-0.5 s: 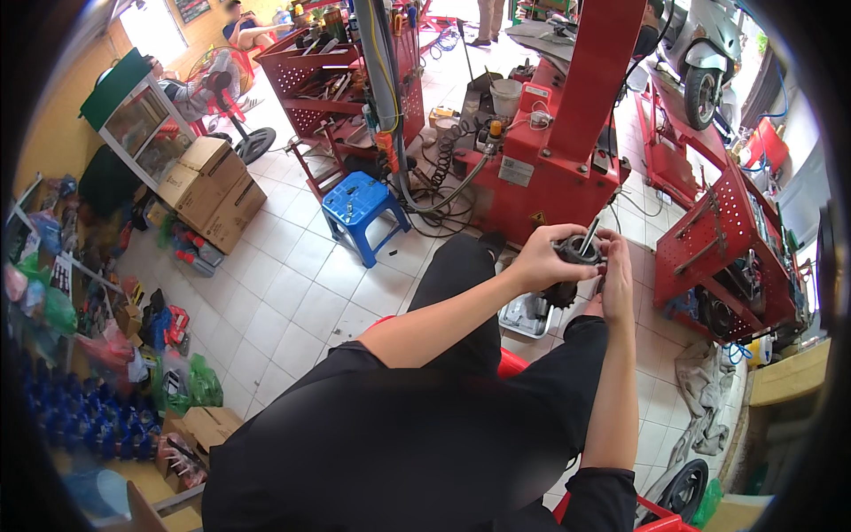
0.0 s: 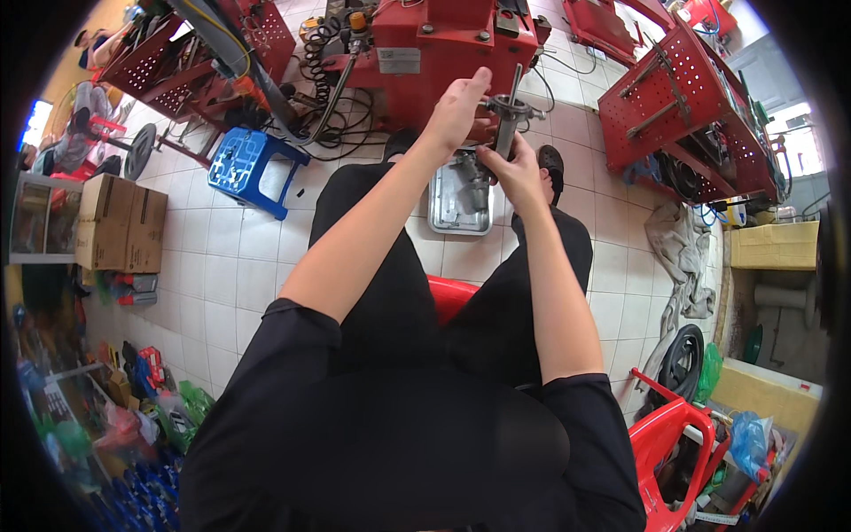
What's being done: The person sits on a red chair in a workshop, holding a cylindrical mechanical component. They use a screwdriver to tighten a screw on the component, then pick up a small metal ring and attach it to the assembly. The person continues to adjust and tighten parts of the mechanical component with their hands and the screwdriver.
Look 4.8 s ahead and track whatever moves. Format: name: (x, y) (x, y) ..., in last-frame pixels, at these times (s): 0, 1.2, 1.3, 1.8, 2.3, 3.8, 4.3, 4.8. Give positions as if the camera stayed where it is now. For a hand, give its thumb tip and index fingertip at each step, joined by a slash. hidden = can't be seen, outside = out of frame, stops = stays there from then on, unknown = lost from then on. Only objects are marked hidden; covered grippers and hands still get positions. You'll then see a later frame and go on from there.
cylindrical metal puller tool: (507, 126) (497, 149) (496, 148) (498, 146) (485, 147) (431, 136) (447, 145) (447, 145)
left hand: (489, 79)/(491, 91) (468, 125)/(468, 140) (469, 125)/(468, 140) (473, 125)/(471, 133) (492, 151)/(495, 149) (410, 111)/(439, 129) (434, 116)/(458, 141) (428, 123)/(459, 142)
right hand: (478, 150)/(485, 133) (480, 163)/(490, 148) (479, 162)/(490, 148) (477, 166)/(484, 148) (468, 170)/(483, 152) (532, 141)/(516, 157) (515, 141)/(505, 160) (475, 193)/(471, 197)

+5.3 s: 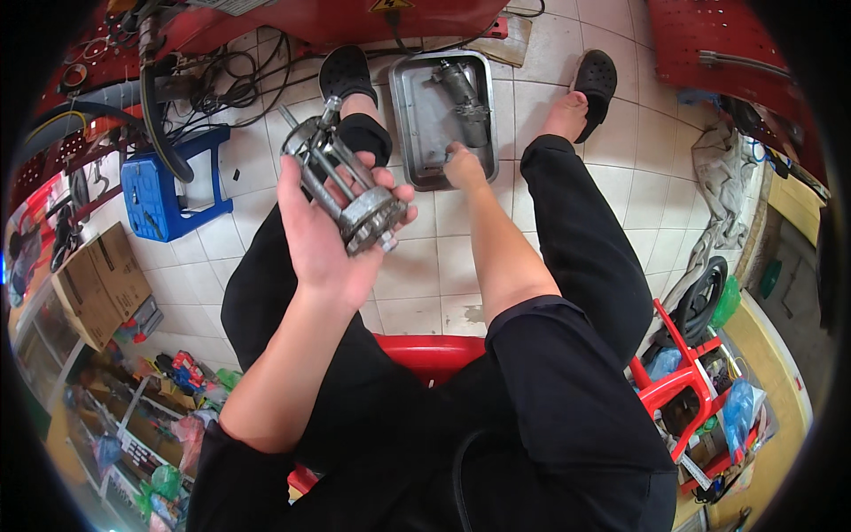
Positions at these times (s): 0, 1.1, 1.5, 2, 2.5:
left hand: (282, 160)/(367, 154) (278, 166)/(377, 152) (279, 166)/(378, 153) (280, 167)/(384, 154) (278, 168)/(384, 163)
right hand: (444, 164)/(450, 150) (418, 144)/(417, 133) (418, 135)/(418, 137) (419, 141)/(418, 136) (421, 161)/(420, 157)

